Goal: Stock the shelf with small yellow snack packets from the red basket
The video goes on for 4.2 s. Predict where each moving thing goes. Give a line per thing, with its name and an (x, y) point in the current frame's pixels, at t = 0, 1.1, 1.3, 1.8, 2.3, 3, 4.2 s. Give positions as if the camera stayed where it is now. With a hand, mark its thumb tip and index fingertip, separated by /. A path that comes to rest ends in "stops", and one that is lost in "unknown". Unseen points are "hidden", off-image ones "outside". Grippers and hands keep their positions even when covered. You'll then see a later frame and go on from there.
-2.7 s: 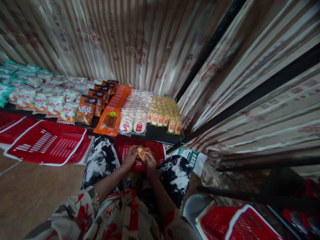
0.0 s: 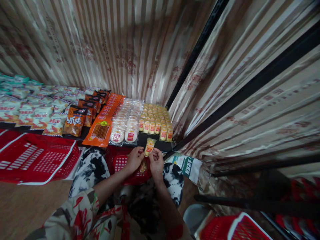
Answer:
small yellow snack packet: (150, 147) (157, 135) (157, 134) (157, 134) stops
left hand: (144, 153)/(144, 150) (152, 143)/(154, 139) (152, 142)/(154, 139) (152, 141)/(155, 137) (153, 140)/(155, 137) stops
right hand: (151, 152)/(152, 150) (159, 142)/(158, 137) (159, 142)/(159, 136) (159, 142)/(159, 136) (162, 142)/(163, 135) stops

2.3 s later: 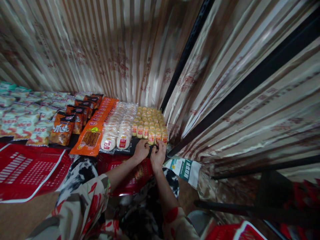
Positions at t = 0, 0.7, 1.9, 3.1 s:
left hand: (147, 145)/(149, 142) (147, 146)/(150, 140) (148, 148)/(152, 142) (143, 158)/(147, 160)
right hand: (156, 147)/(156, 140) (156, 148)/(156, 140) (156, 147)/(156, 140) (147, 156)/(144, 155)

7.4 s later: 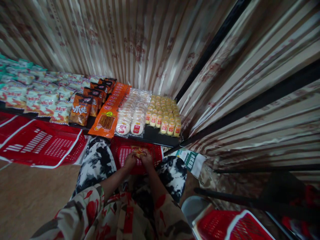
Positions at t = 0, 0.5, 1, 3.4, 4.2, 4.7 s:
small yellow snack packet: (138, 155) (137, 156) (137, 157) (132, 160) (131, 160) (133, 158)

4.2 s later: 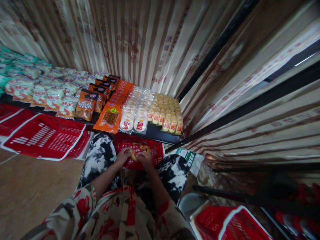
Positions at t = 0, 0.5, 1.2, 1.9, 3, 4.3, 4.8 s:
small yellow snack packet: (133, 156) (136, 153) (142, 151) (157, 135) (159, 127) (161, 124) (161, 124)
left hand: (132, 153)/(131, 150) (134, 153)/(133, 147) (139, 150)/(139, 147) (154, 137)/(155, 132) (155, 133)/(158, 128) unknown
right hand: (136, 155)/(137, 156) (135, 156)/(136, 153) (143, 154)/(144, 150) (158, 138)/(159, 134) (162, 133)/(162, 127) (161, 134)/(160, 127) (164, 134)/(163, 127)

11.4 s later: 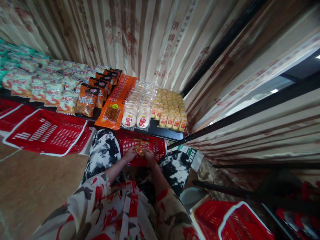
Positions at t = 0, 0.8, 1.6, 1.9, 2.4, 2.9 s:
small yellow snack packet: (139, 152) (140, 152) (143, 149) (142, 149) (145, 148) (149, 142)
left hand: (137, 153)/(138, 149) (137, 154)/(138, 148) (140, 156)/(139, 155) (139, 155)/(138, 154) (142, 153)/(141, 151) (147, 147)/(146, 146)
right hand: (142, 149)/(141, 151) (142, 148)/(143, 149) (145, 146)/(146, 145) (144, 147)/(144, 146) (146, 149)/(147, 145) (152, 145)/(153, 144)

